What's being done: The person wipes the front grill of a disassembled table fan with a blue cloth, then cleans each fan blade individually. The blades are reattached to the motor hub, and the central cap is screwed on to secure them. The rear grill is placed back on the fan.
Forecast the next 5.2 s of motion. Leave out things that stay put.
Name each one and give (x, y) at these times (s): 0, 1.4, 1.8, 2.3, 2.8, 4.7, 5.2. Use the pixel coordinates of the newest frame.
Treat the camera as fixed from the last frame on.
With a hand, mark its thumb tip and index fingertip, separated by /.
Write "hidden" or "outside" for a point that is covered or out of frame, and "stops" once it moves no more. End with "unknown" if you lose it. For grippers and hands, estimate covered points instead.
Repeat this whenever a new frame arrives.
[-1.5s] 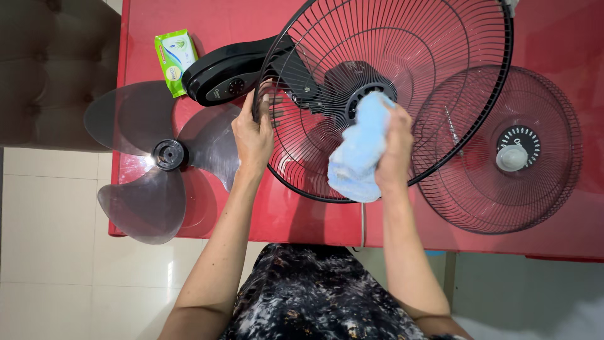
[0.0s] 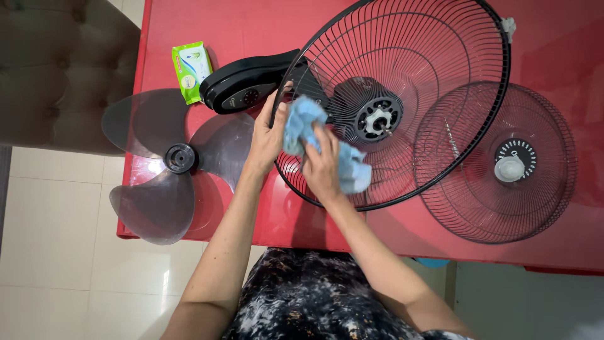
light blue cloth: (326, 144) (315, 154) (315, 106) (322, 119) (329, 123) (398, 28) (376, 63)
black table fan body with wire grill: (376, 115) (373, 123) (375, 123) (375, 125) (376, 121) (373, 126) (370, 127)
left hand: (284, 103)/(289, 85) (281, 118)/(284, 91) (283, 112)/(282, 91) (280, 47)/(299, 37) (289, 17)/(287, 33) (305, 72)/(298, 73) (299, 78)/(299, 49)
right hand: (310, 153)/(304, 139) (321, 126)/(307, 114) (319, 88)/(328, 60) (326, 106)/(324, 91) (336, 106)/(341, 83) (300, 48)/(320, 18) outside

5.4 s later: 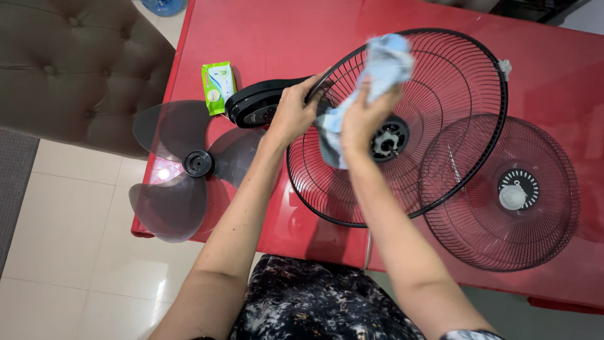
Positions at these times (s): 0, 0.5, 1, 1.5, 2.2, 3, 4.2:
light blue cloth: (368, 90) (383, 96) (332, 157) (328, 143) (393, 204) (402, 179) (408, 68)
left hand: (320, 94)/(327, 69) (322, 93)/(328, 68) (326, 101)/(327, 74) (314, 111)/(314, 90) (308, 108)/(309, 82) (388, 211)/(395, 197) (330, 67)/(331, 63)
right hand: (368, 77)/(390, 70) (403, 78)/(421, 68) (339, 137)/(340, 126) (308, 153)/(314, 139) (408, 197)/(399, 184) (416, 184)/(405, 174) (402, 95)/(379, 81)

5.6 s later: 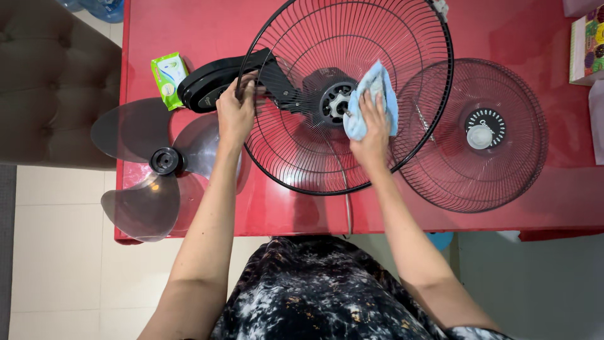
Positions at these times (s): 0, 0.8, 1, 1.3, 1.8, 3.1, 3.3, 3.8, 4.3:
light blue cloth: (372, 99) (325, 95) (319, 111) (328, 145) (370, 54) (288, 113) (300, 148) (274, 147) (321, 185)
left hand: (252, 84)/(256, 75) (253, 84)/(256, 77) (252, 83)/(256, 77) (250, 86)/(255, 77) (253, 87)/(255, 77) (246, 119)/(261, 84) (242, 120)/(262, 86) (250, 120)/(261, 85) (239, 127)/(258, 86)
right hand: (352, 127)/(362, 97) (308, 110)/(322, 75) (309, 128)/(314, 101) (327, 165)/(323, 134) (362, 83)/(372, 54) (284, 144)/(274, 115) (299, 167)/(291, 155) (276, 170)/(261, 151) (335, 201)/(318, 192)

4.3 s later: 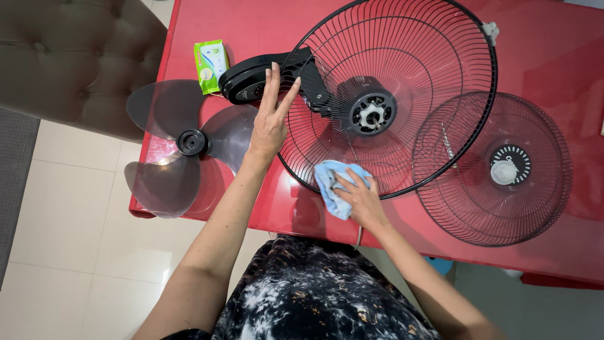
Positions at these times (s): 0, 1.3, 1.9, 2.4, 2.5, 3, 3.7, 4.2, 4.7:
light blue cloth: (340, 185) (405, 149) (461, 139) (492, 115) (506, 108) (596, 4) outside (535, 38) (492, 77)
black table fan body with wire grill: (371, 111) (372, 109) (380, 96) (397, 81) (400, 78) (417, 72) (410, 73) (394, 125) (397, 116)
translucent gray three-blade propeller: (192, 143) (192, 143) (192, 143) (192, 143) (192, 143) (192, 143) (192, 143) (181, 165) (186, 169)
left hand: (272, 116)/(300, 79) (346, 196)/(366, 184) (348, 200)/(361, 187) (367, 189)/(377, 181) (374, 189)/(383, 181) (420, 187)/(426, 171) (462, 132)/(452, 119) (439, 91)/(431, 86) (439, 89)/(428, 88)
right hand: (352, 203)/(336, 191) (424, 164)/(429, 146) (462, 155)/(473, 147) (478, 143)/(501, 130) (495, 137)/(520, 122) (597, 49)/outside outside (500, 59)/(539, 47) (445, 102)/(481, 89)

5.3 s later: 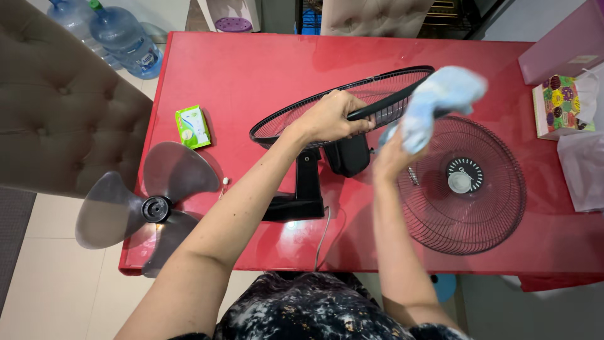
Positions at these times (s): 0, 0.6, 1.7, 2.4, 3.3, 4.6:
light blue cloth: (436, 100) (391, 138) (371, 146) (405, 144) (483, 104) (430, 148)
black table fan body with wire grill: (344, 144) (351, 144) (344, 128) (349, 135) (362, 158) (344, 148)
translucent gray three-blade propeller: (157, 209) (157, 211) (158, 210) (158, 210) (157, 214) (144, 211)
left hand: (367, 126)/(366, 126) (377, 119)/(379, 118) (389, 119)/(386, 113) (374, 121)/(374, 113) (380, 150)/(384, 143) (279, 123)/(281, 123)
right hand: (404, 119)/(414, 113) (382, 127)/(382, 122) (374, 139)/(362, 131) (405, 137)/(402, 133) (478, 117)/(475, 114) (441, 137)/(444, 137)

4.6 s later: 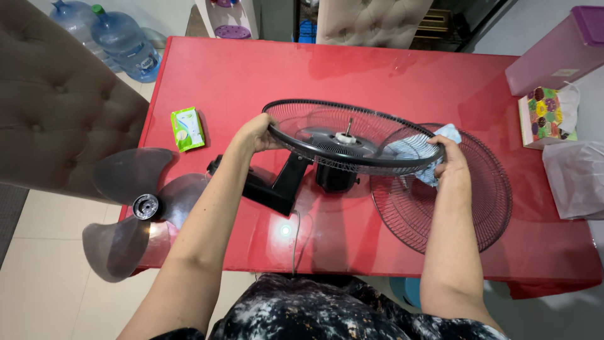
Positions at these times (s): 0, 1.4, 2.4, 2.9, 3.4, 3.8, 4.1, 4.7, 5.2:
light blue cloth: (423, 153) (399, 160) (310, 39) (306, 86) (296, 89) (300, 104) (298, 105) (287, 69) (376, 114)
black table fan body with wire grill: (340, 151) (318, 149) (311, 145) (309, 144) (306, 138) (298, 135) (298, 134) (309, 139) (317, 149)
left hand: (276, 126)/(277, 126) (248, 141)/(249, 141) (266, 97)/(258, 94) (266, 98)/(260, 96) (269, 100)/(221, 50) (268, 100)/(225, 52) (268, 99)/(227, 55) (274, 102)/(241, 58) (268, 101)/(263, 107)
right hand: (433, 141)/(436, 142) (399, 172)/(405, 158) (308, 33)/(313, 34) (268, 52)/(280, 72) (254, 72)/(261, 82) (261, 100)/(274, 114) (270, 96)/(278, 108) (287, 68)/(294, 78) (380, 89)/(378, 99)

